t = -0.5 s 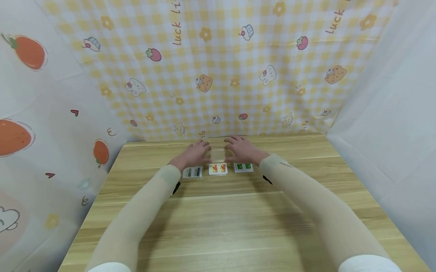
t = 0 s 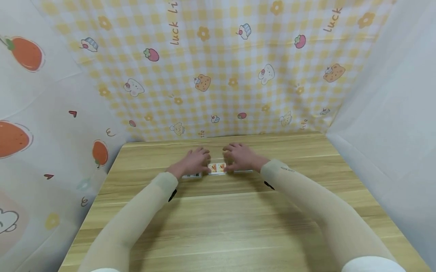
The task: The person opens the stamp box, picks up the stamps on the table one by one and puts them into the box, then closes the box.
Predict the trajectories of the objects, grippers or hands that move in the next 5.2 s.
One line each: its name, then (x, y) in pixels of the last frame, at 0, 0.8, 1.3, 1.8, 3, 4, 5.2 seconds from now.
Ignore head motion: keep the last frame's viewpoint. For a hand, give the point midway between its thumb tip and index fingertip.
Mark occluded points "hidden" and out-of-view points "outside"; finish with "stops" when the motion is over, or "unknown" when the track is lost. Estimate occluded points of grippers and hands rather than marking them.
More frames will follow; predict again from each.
left hand: (208, 166) (209, 171) (209, 171) (209, 171) (210, 165) (233, 152) (233, 155)
right hand: (221, 164) (222, 170) (222, 171) (222, 171) (223, 167) (245, 149) (242, 153)

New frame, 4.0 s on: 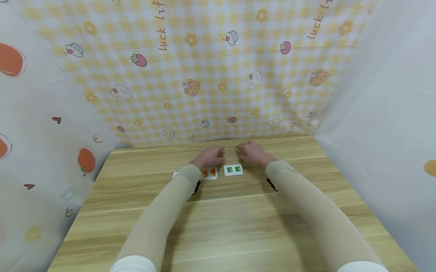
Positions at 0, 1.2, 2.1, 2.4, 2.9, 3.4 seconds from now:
clear plastic stamp box lid: (231, 155) (230, 156) (232, 165) (233, 169) stops
left hand: (223, 156) (224, 158) (225, 165) (226, 169) (227, 172) (228, 172)
right hand: (235, 152) (233, 156) (235, 164) (236, 168) stops

